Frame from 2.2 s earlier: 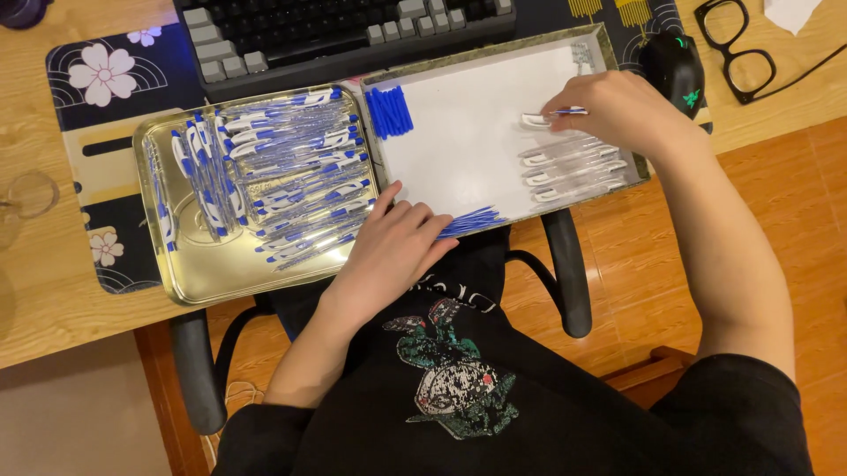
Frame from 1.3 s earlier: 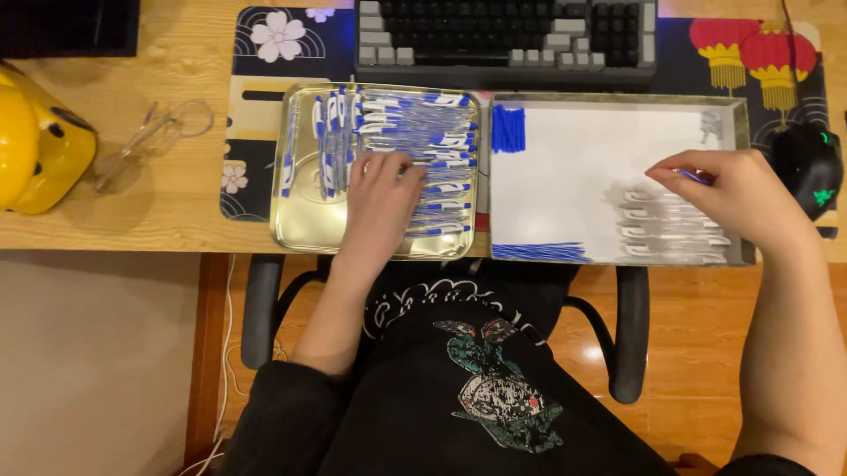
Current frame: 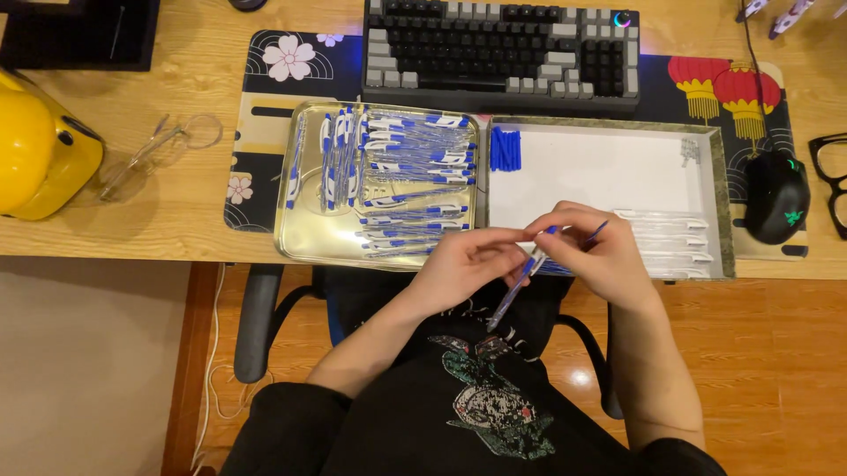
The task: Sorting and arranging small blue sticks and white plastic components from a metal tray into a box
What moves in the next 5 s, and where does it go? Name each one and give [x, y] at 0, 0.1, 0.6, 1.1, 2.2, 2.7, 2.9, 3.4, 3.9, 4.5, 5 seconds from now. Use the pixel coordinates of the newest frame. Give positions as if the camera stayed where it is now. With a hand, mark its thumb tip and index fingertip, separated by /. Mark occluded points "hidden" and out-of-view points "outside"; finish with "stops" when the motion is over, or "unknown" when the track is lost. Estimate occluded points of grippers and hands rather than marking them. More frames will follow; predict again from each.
thin blue ink refill: [596, 233] [581, 242] [565, 278] [548, 270] hidden [568, 165] [553, 158] [534, 161] [535, 185] [680, 235] [794, 199]
clear pen with white clip: [517, 282] [512, 281] [516, 255] [499, 241] [515, 264] [508, 268] [513, 266] [522, 269] [514, 269] [595, 226] [686, 186]
short blue pen plunger: [551, 231] [540, 234] [485, 209] [471, 205] [534, 260] [548, 157] [546, 138] [533, 141] [523, 150] stops
left hand: [519, 261]/[530, 235] [522, 265]/[531, 245] [502, 239]/[501, 221] [487, 232]/[482, 211] [522, 274]/[516, 251] [515, 261]/[524, 249] [517, 262]/[526, 250] [521, 268]/[533, 254] [520, 263]/[528, 243] [549, 236]/[548, 226] [540, 238]/[543, 225]
right hand: [533, 238]/[528, 232] [524, 241]/[519, 229] [524, 255]/[513, 245] [519, 252]/[503, 242] [530, 256]/[529, 245] [556, 165]/[548, 149] [548, 166]/[540, 152] [548, 173]/[534, 155] [544, 193]/[527, 155] [619, 229]/[617, 221] [730, 171]/[719, 171]

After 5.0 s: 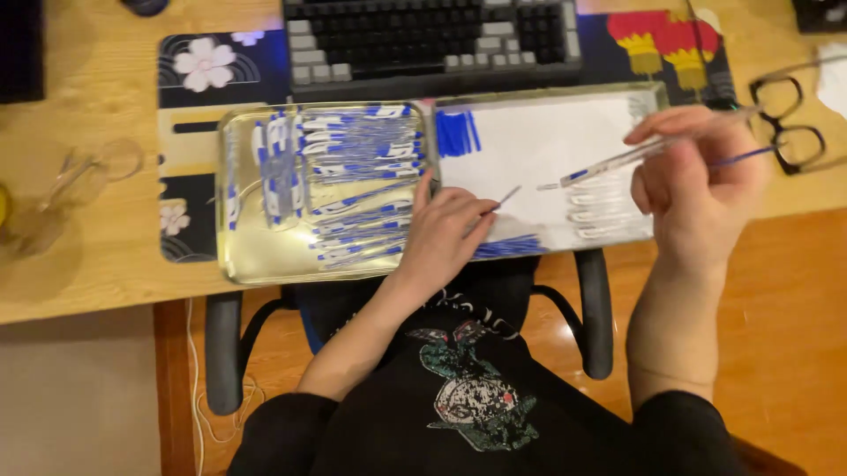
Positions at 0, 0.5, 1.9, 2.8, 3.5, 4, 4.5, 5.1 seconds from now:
thin blue ink refill: [738, 157] [617, 157] [651, 196] [593, 171] [531, 228] [502, 263] [505, 263] [526, 245]
clear pen with white clip: [633, 156] [610, 146] [624, 204] hidden hidden hidden hidden hidden
clear pen with white clip: hidden hidden hidden hidden [454, 235] [438, 238] [440, 244] [474, 260]
short blue pen plunger: hidden hidden hidden hidden [485, 216] [427, 205] [422, 215] [486, 251]
thin blue ink refill: [494, 209] [507, 185] [519, 237] hidden hidden hidden hidden hidden
left hand: [498, 224]/[500, 209] [493, 211]/[493, 200] [518, 256]/[492, 249] [357, 178]/[344, 167] [454, 234]/[453, 223] [448, 233]/[446, 212] [446, 239]/[433, 215] [488, 276]/[471, 252]
right hand: [673, 136]/[663, 136] [570, 154]/[567, 143] [636, 223]/[636, 215] [590, 181]/[567, 183] [518, 217]/[491, 202] [483, 252]/[463, 234] [475, 254]/[452, 247] [484, 254]/[480, 238]

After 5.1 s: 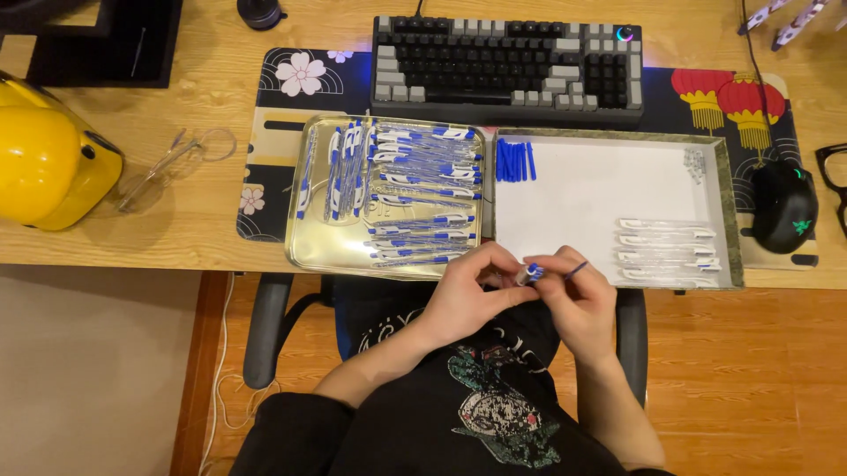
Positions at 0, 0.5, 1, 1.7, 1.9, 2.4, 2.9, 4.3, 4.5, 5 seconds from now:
thin blue ink refill: [576, 270] [671, 276] [526, 160] [622, 247] [640, 245] [676, 214] [751, 215] [709, 144] [738, 177] [816, 210]
clear pen with white clip: [521, 278] [525, 316] [529, 311] [556, 227] [572, 220] [596, 208] [706, 180] [720, 137] [714, 144] [753, 206]
short blue pen plunger: [535, 271] [596, 251] [520, 149] hidden hidden hidden hidden hidden hidden hidden
thin blue ink refill: hidden hidden hidden hidden hidden [550, 221] [561, 216] [562, 268] stops
left hand: [533, 295]/[519, 271] [543, 309]/[544, 295] [545, 309]/[549, 296] [544, 214]/[535, 203] [555, 210]/[548, 199] [559, 231]/[564, 212] [548, 230]/[555, 217] [555, 291]/[531, 275] [555, 292]/[541, 269] [554, 290]/[552, 261]
right hand: [534, 272]/[530, 257] [606, 239]/[599, 236] [539, 171]/[517, 147] [588, 263]/[578, 205] [609, 247]/[596, 227] [614, 198]/[613, 193] [712, 167]/[689, 172] [702, 157]/[722, 166] [726, 176]/[710, 178] [753, 208]/[734, 213]

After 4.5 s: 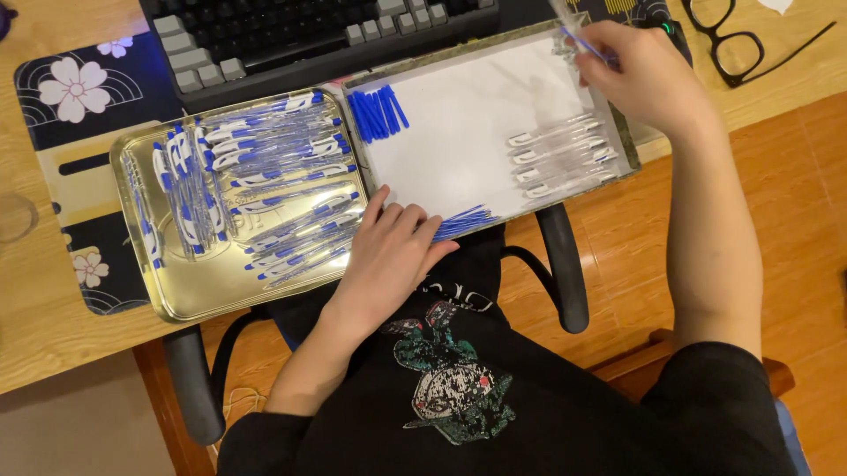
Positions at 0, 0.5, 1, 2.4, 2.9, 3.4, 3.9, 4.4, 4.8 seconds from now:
thin blue ink refill: [602, 56] [681, 71] [580, 115] [490, 138] [466, 212] [436, 259] [453, 228] [478, 244] [420, 179]
clear pen with white clip: [569, 24] [622, 85] [567, 136] hidden hidden hidden hidden hidden hidden
clear pen with white clip: hidden hidden hidden [335, 186] [397, 240] [370, 219] [389, 244] [412, 253] [437, 279]
short blue pen plunger: hidden hidden hidden [370, 151] [402, 199] [314, 206] [360, 217] [425, 238] [448, 128]
left hand: [456, 247]/[437, 225] [454, 246]/[444, 214] [441, 246]/[435, 212] [333, 213]/[325, 191] [397, 224]/[406, 205] [356, 216]/[353, 187] [387, 236]/[373, 207] [429, 257]/[410, 232] [443, 267]/[452, 249]
right hand: [589, 59]/[577, 64] [622, 88]/[607, 98] [557, 150]/[561, 138] [477, 156]/[449, 157] [442, 205]/[401, 183] [387, 238]/[371, 229] [416, 230]/[391, 233] [417, 244]/[411, 233] [445, 141]/[440, 124]

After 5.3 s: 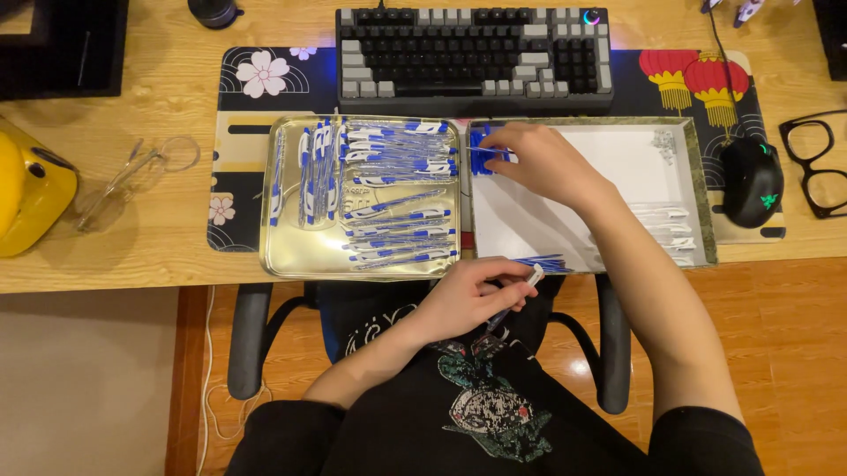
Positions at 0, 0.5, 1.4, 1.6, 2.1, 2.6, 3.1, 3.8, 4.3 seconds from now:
thin blue ink refill: [490, 149] [522, 161] [699, 199] [681, 201] [764, 130] [689, 112] [726, 188] [705, 183] [684, 197]
clear pen with white clip: [516, 294] [498, 278] [628, 185] [630, 199] [739, 133] [714, 112] [678, 181] [664, 196] hidden
thin blue ink refill: hidden hidden [536, 213] [531, 205] [534, 248] [541, 258] [542, 255] [545, 253] hidden
left hand: [524, 292]/[532, 276] [506, 256]/[517, 217] [525, 226]/[525, 217] [522, 221]/[522, 210] [520, 247]/[519, 241] [531, 280]/[519, 260] [531, 278]/[517, 259] [527, 274]/[526, 252] [396, 191]/[394, 172]
right hand: [490, 165]/[482, 147] [501, 171]/[494, 151] [629, 181]/[638, 175] [646, 167]/[635, 158] [712, 114]/[711, 126] [672, 131]/[691, 142] [689, 194]/[689, 190] [684, 199]/[675, 187] [674, 209]/[670, 214]

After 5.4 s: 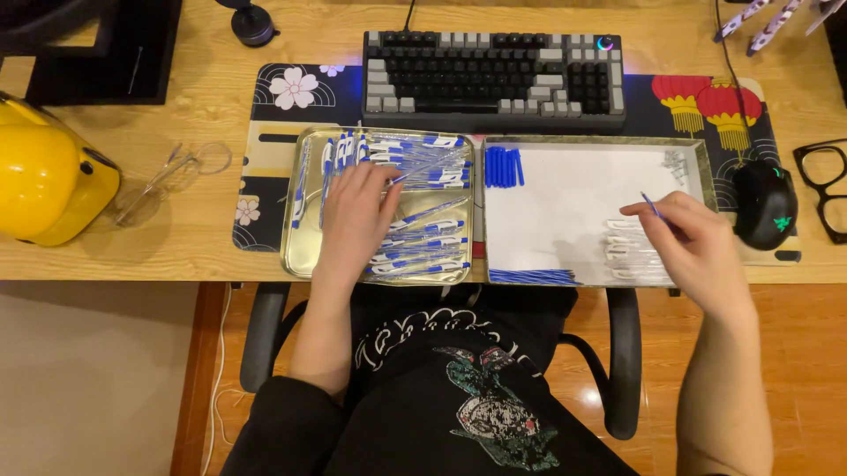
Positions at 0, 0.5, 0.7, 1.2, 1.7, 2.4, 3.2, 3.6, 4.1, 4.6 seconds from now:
thin blue ink refill: [651, 205] [546, 307] [542, 303] [514, 300] [572, 276] [554, 229] [536, 183] [665, 232] [725, 203] [785, 176]
clear pen with white clip: [408, 173] [471, 276] [464, 248] [480, 254] [489, 283] [510, 289] [495, 281] [571, 235] [656, 192] [726, 170]
short blue pen plunger: hidden [465, 233] [482, 218] [454, 227] [493, 260] [544, 166] hidden hidden hidden hidden
thin blue ink refill: hidden hidden hidden hidden hidden hidden hidden [527, 231] [557, 239] [585, 227]
left hand: [402, 188]/[399, 175] [482, 268]/[480, 249] [463, 244]/[478, 230] [469, 245]/[471, 229] [501, 283]/[493, 262] [515, 292]/[517, 279] [502, 270]/[508, 246] [524, 243]/[526, 226] [539, 245]/[543, 239] [557, 247]/[550, 239]
right hand: [644, 212]/[624, 211] [519, 294]/[499, 282] [520, 292]/[501, 274] [491, 273]/[482, 255] [590, 272]/[551, 260] [554, 187]/[556, 170] [520, 190]/[505, 180] [597, 248]/[592, 235] [640, 198]/[643, 190] [733, 142]/[715, 148]

